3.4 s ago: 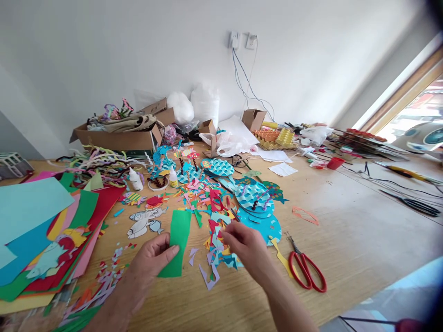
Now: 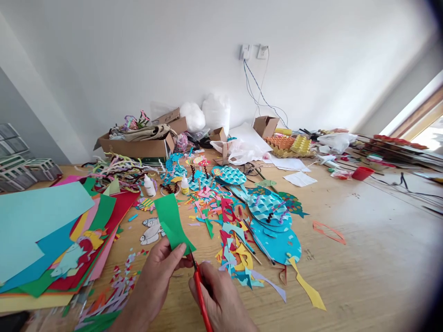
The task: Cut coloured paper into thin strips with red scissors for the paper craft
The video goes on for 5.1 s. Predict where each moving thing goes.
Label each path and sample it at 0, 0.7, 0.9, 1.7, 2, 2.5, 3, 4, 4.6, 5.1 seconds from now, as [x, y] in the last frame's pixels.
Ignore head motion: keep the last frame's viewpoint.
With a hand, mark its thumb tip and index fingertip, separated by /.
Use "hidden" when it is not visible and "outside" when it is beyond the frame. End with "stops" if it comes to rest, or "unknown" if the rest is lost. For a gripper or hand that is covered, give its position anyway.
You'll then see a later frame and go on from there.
green paper piece: [172, 223] [176, 228] [175, 230] [178, 238] [166, 228] [169, 232] [171, 234] [177, 243] [179, 247] [180, 248]
red-handled scissors: [199, 286] [200, 286] [201, 285] [212, 258] [206, 288] [200, 291] [199, 292] [201, 289] stops
left hand: [189, 243]/[191, 240] [192, 249]/[197, 237] [191, 250]/[196, 239] [195, 255]/[195, 251] [182, 243]/[182, 242] [187, 248]/[187, 246] [188, 251]/[189, 253] [187, 249]/[189, 247] [188, 251]/[194, 252] [190, 253]/[190, 261]
right hand: [194, 277]/[202, 292] [193, 275]/[201, 293] [194, 275]/[202, 294] [194, 260]/[202, 260] [198, 287]/[203, 296] [194, 286]/[200, 299] [193, 283]/[201, 302] [194, 281]/[202, 299] [194, 280]/[191, 298] [195, 283]/[195, 303]

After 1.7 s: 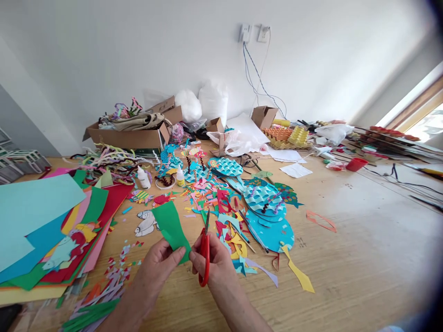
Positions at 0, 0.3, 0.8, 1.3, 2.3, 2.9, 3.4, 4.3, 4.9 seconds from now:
green paper piece: [172, 230] [159, 221] [162, 224] [164, 226] [171, 235] [173, 238] [174, 240] [178, 244] [179, 248]
red-handled scissors: [205, 250] [200, 279] [193, 282] [193, 283] [195, 281] [195, 280] stops
left hand: [189, 247]/[190, 243] [176, 235]/[176, 234] [181, 240]/[181, 238] [181, 243]/[183, 245] [181, 241]/[183, 239] [182, 243]/[188, 243] [184, 245]/[184, 252] [189, 247]/[188, 257] [186, 242]/[182, 252]
right hand: [187, 251]/[196, 251] [192, 277]/[197, 285] [189, 276]/[194, 288] [188, 273]/[195, 290] [188, 270]/[196, 288] [188, 270]/[185, 287] [190, 272]/[189, 291] [191, 268]/[191, 290] [188, 269]/[191, 292]

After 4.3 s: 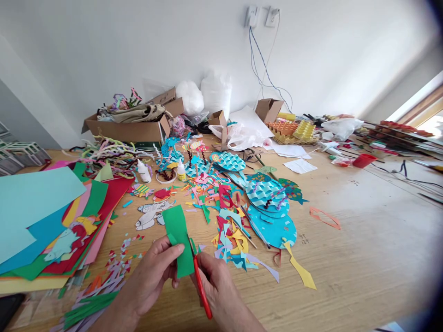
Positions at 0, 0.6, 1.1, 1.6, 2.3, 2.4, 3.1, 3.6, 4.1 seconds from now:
green paper piece: [179, 239] [179, 243] [181, 248] [184, 257] [186, 263] [185, 264] [188, 270] [188, 279] [188, 282]
left hand: [189, 243]/[188, 252] [186, 237]/[183, 248] [188, 242]/[185, 251] [191, 249]/[186, 261] [192, 254]/[194, 263] [191, 253]/[192, 263] [190, 252]/[190, 263] [190, 249]/[190, 258] [190, 251]/[193, 259]

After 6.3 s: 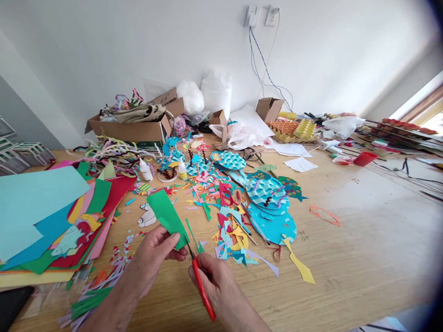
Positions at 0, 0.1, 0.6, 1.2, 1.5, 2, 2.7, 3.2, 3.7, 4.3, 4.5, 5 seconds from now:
green paper piece: [168, 218] [168, 218] [173, 224] [173, 226] [177, 230] [181, 235] [179, 241] [181, 245] [184, 252] [186, 257] [187, 258] [188, 265]
left hand: [185, 235]/[185, 238] [184, 235]/[185, 239] [188, 240]/[189, 246] [184, 233]/[184, 239] [188, 236]/[188, 245] [191, 241]/[191, 249] [186, 237]/[185, 245] [187, 241]/[188, 247] [189, 246]/[190, 253] [187, 241]/[189, 247] [190, 242]/[192, 248] [191, 246]/[194, 250]
right hand: [192, 264]/[200, 284] [193, 264]/[201, 283] [191, 264]/[189, 281] [193, 266]/[200, 284] [192, 265]/[197, 284] [192, 265]/[188, 281] [192, 268]/[197, 286] [193, 267]/[198, 286] [194, 265]/[197, 286] [194, 265]/[198, 285] [193, 263]/[196, 284] [193, 262]/[192, 283]

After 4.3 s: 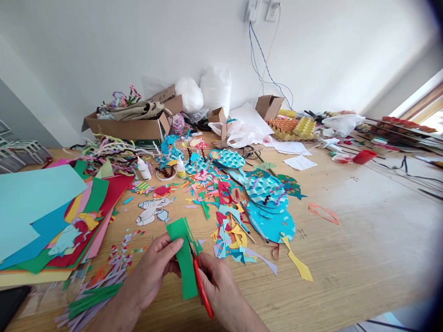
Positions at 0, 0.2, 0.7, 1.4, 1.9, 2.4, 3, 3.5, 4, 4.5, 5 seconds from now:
green paper piece: [184, 256] [185, 257] [186, 264] [186, 269] [187, 273] [189, 277] [179, 249] [170, 227] [162, 218] [166, 220] [170, 225]
red-handled scissors: [198, 275] [199, 275] [199, 274] [199, 273] [200, 272] [200, 270] [206, 264] [202, 262] [196, 282] stops
left hand: [185, 240]/[187, 246] [188, 240]/[190, 246] [189, 245]/[192, 249] [190, 248]/[191, 253] [191, 250]/[192, 258] [192, 253]/[193, 259] [183, 237]/[180, 248] [184, 245]/[182, 253] [179, 234]/[179, 237] [183, 236]/[182, 239] [184, 240]/[187, 243]
right hand: [192, 264]/[196, 283] [192, 262]/[195, 283] [191, 261]/[190, 281] [193, 263]/[199, 282] [194, 262]/[200, 283] [194, 260]/[197, 278] [190, 271]/[197, 265] [192, 263]/[198, 268] [192, 270]/[198, 288] [192, 267]/[199, 286] [190, 267]/[195, 287]

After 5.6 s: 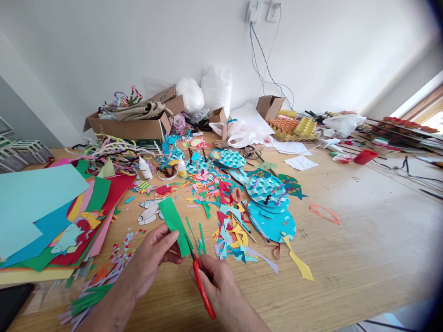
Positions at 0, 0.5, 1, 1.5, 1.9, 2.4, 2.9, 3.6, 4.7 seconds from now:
green paper piece: [175, 226] [178, 231] [181, 236] [180, 238] [183, 243] [186, 249] [186, 251] [188, 259] [194, 274]
left hand: [184, 234]/[185, 237] [187, 237]/[191, 239] [189, 243]/[192, 248] [182, 233]/[185, 240] [188, 238]/[190, 244] [189, 241]/[190, 251] [186, 237]/[188, 247] [190, 240]/[191, 250] [195, 250]/[202, 254]
right hand: [193, 266]/[201, 285] [195, 265]/[202, 282] [194, 264]/[194, 280] [193, 264]/[201, 282] [195, 263]/[198, 282] [193, 260]/[190, 279] [194, 264]/[198, 285] [194, 263]/[194, 281] [195, 260]/[194, 280]

